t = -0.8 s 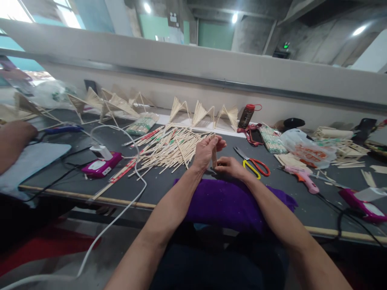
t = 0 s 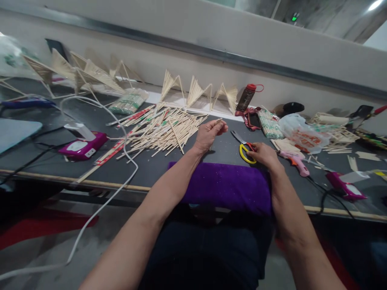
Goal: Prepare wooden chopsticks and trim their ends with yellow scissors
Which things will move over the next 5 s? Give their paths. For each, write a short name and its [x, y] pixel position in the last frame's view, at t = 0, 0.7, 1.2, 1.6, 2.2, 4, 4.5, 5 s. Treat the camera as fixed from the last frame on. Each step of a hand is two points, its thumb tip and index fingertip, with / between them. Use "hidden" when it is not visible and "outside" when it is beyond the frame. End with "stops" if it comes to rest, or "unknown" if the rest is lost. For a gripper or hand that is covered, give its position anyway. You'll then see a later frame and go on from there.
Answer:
small bunch of wooden chopsticks: [223, 125] [220, 124] [215, 123] [216, 128] hidden [217, 146] [217, 151] [217, 151]
scissors with yellow and red handles: [244, 148] [253, 131] [244, 135] [235, 145] [236, 144] [258, 141] [242, 149] [245, 148]
left hand: [224, 123]/[226, 125] [222, 124]/[224, 125] [219, 124]/[222, 124] [221, 131]/[224, 128] [223, 132]/[226, 134] [228, 139]/[228, 136] [225, 135]/[224, 131] [229, 133]/[227, 132]
right hand: [248, 153]/[251, 149] [250, 142]/[258, 128] [237, 146]/[241, 123] [232, 154]/[235, 135] [231, 154]/[235, 133] [251, 151]/[244, 137] [237, 154]/[232, 141] [233, 155]/[234, 138]

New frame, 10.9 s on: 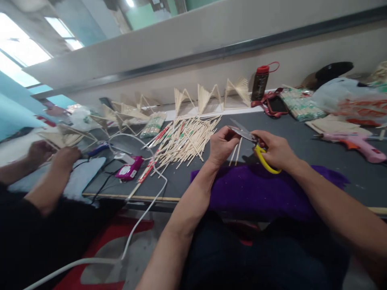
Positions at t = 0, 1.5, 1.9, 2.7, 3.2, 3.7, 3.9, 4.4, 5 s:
right hand: [256, 151]/[249, 138] [258, 152]/[249, 139] [257, 151]/[250, 141] [251, 153]/[249, 138] [249, 153]/[248, 137] [250, 155]/[248, 140] [255, 153]/[249, 142] [254, 151]/[248, 138] [248, 156]/[247, 138]

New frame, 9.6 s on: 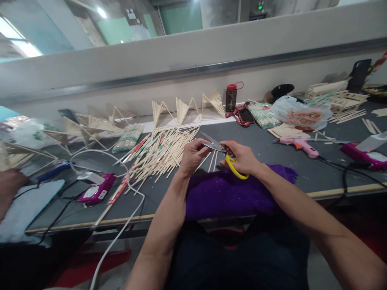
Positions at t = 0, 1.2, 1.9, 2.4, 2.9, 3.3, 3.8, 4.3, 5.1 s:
scissors with yellow and red handles: [227, 155] [228, 155] [231, 142] [247, 145] [251, 150] stops
left hand: [212, 147]/[211, 147] [213, 147]/[212, 147] [204, 138]/[205, 133] [187, 131]/[185, 125] [209, 147]/[211, 139] [213, 162]/[208, 161] [206, 155]/[207, 157] [203, 149]/[205, 148] [194, 141]/[196, 143]
right hand: [222, 163]/[220, 146] [229, 160]/[221, 150] [229, 149]/[233, 134] [248, 148]/[251, 139] [221, 153]/[223, 153] [214, 153]/[217, 152] [211, 154]/[214, 148] [214, 151]/[215, 147] [214, 154]/[215, 150]

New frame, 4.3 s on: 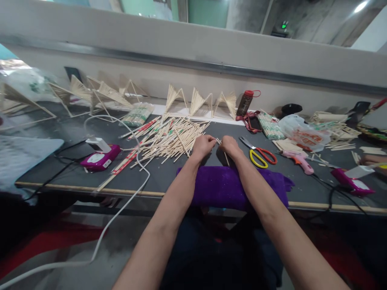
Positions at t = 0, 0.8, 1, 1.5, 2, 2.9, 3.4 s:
small bunch of wooden chopsticks: [224, 151] [223, 152] [221, 148] [220, 141] [223, 143] [225, 142] [200, 128]
left hand: [214, 142]/[215, 143] [209, 133]/[209, 135] [210, 134]/[210, 135] [221, 143]/[224, 142] [222, 147]/[219, 151] [223, 147]/[223, 148] [206, 130]/[206, 129]
right hand: [222, 147]/[222, 145] [221, 150]/[222, 147] [221, 150]/[221, 146] [223, 135]/[220, 133] [225, 139]/[220, 137] [223, 141]/[219, 141] [216, 147]/[214, 149]

